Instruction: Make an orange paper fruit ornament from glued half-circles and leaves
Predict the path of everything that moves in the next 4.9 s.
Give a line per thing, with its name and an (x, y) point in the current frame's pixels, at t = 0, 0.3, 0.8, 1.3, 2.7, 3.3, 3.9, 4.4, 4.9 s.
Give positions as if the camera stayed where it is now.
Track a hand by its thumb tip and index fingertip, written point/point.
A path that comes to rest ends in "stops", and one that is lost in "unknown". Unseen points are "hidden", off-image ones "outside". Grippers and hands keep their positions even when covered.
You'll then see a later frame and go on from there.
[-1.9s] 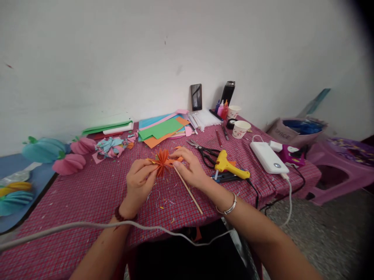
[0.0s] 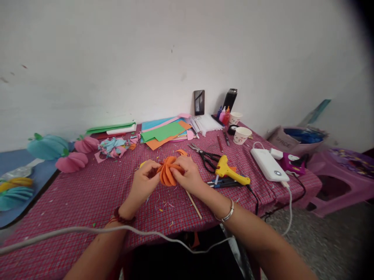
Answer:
orange paper fruit ornament: (168, 171) (163, 173) (163, 168) (160, 174) (163, 189) hidden hidden (158, 163) (151, 169)
left hand: (163, 171)/(163, 172) (161, 169)/(159, 172) (165, 172)/(162, 166) (154, 178)/(157, 178) (159, 175)/(165, 161) unknown
right hand: (172, 168)/(173, 173) (169, 170)/(173, 173) (174, 164)/(178, 170) (174, 168)/(171, 168) (176, 179)/(169, 189) (215, 161)/(205, 159) (233, 156)/(227, 156) (211, 159)/(208, 155) (210, 156)/(207, 149)

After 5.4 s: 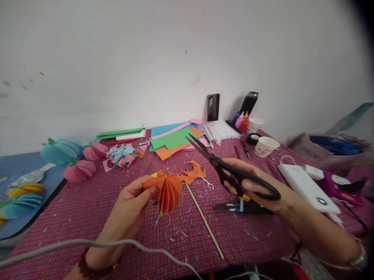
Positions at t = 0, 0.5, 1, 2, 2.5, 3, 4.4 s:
orange paper fruit ornament: (166, 191) (194, 244) (207, 265) (223, 273) (212, 253) hidden outside
black-handled scissors: (225, 167) outside hidden hidden hidden hidden hidden
left hand: (160, 187)/(160, 183) (189, 227)/(183, 215) (206, 236)/(197, 222) (221, 241)/(201, 233) (216, 227)/(194, 220) unknown
right hand: (241, 179)/(219, 164) outside/(267, 228) outside/(276, 242) outside/(303, 259) outside/(314, 250) outside/(291, 244) outside

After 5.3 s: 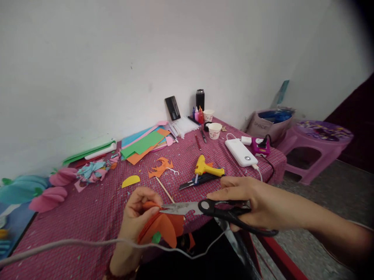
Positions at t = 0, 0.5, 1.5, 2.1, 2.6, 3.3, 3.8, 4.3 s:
orange paper fruit ornament: (162, 225) (164, 223) (169, 219) (169, 223) (169, 224) (151, 209) (102, 221) (87, 217)
black-handled scissors: (211, 208) (212, 207) (208, 199) (205, 198) (204, 199) (190, 162) (167, 157) (169, 158)
left hand: (160, 206)/(154, 202) (162, 203)/(155, 201) (166, 199)/(159, 189) (163, 199)/(161, 188) (162, 200)/(161, 188) (143, 193)/(141, 185) (93, 202)/(96, 201) (75, 198)/(78, 196)
right hand: (229, 227)/(204, 206) (230, 223)/(206, 205) (224, 214)/(199, 193) (221, 213)/(196, 190) (217, 212)/(195, 193) (197, 168)/(186, 160) (169, 159)/(169, 154) (120, 198)/(115, 202)

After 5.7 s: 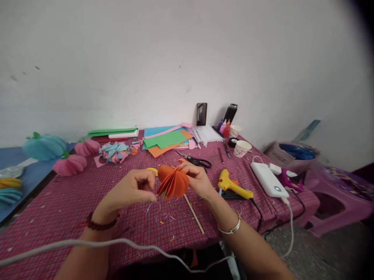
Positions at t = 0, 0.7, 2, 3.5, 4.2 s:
orange paper fruit ornament: (172, 181) (172, 188) (174, 184) (173, 193) (180, 182)
left hand: (158, 196)/(149, 193) (159, 182)/(156, 187) (170, 182)/(172, 186) (170, 184)/(172, 182) (169, 186)/(168, 176)
right hand: (178, 177)/(179, 180) (178, 182)/(178, 185) (181, 180)/(181, 181) (178, 187)/(179, 190) (187, 178)/(186, 182)

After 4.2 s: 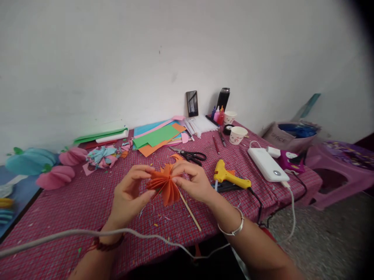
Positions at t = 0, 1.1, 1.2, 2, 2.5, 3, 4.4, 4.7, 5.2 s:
orange paper fruit ornament: (165, 184) (162, 174) (161, 175) (161, 184) (162, 184) (164, 179) (156, 186) (154, 183) (142, 197)
left hand: (155, 189)/(151, 179) (146, 177)/(147, 178) (146, 177)/(147, 178) (155, 183)/(156, 188) (157, 185)/(159, 189) (160, 187)/(160, 182) (159, 180)/(158, 176) (157, 178)/(157, 174) (147, 191)/(144, 185)
right hand: (171, 179)/(172, 182) (165, 190)/(165, 172) (167, 183)/(165, 175) (167, 188)/(160, 183) (166, 183)/(164, 186) (169, 177)/(170, 182) (161, 182)/(171, 187) (164, 177)/(170, 183) (187, 158)/(187, 154)

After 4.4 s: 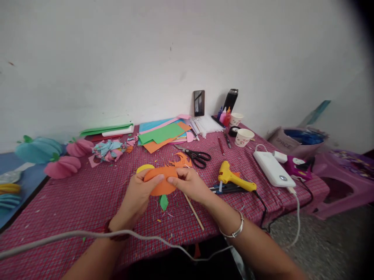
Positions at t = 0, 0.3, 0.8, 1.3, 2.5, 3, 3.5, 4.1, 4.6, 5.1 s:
orange paper fruit ornament: (162, 181) (160, 179) (149, 191) (150, 227) (161, 235) (162, 242) (172, 257) (182, 271) (191, 270) (187, 265)
black-handled scissors: (195, 156) (195, 156) (190, 154) (211, 187) (226, 249) (233, 260) (241, 262) (251, 269) (247, 279) (244, 277)
left hand: (166, 176)/(164, 172) (164, 174)/(163, 170) (154, 186)/(151, 179) (156, 219)/(152, 215) (166, 227)/(164, 223) (168, 231)/(168, 231) (178, 245)/(175, 242) (185, 257)/(182, 253) (199, 263)/(194, 250) (193, 255)/(190, 246)
right hand: (167, 178)/(177, 184) (170, 173)/(175, 179) (192, 157)/(192, 152) (207, 191)/(193, 165) (241, 258)/(214, 230) (247, 270)/(218, 241) (268, 269)/(230, 239) (279, 278)/(241, 247) outside/(231, 250) outside/(230, 250)

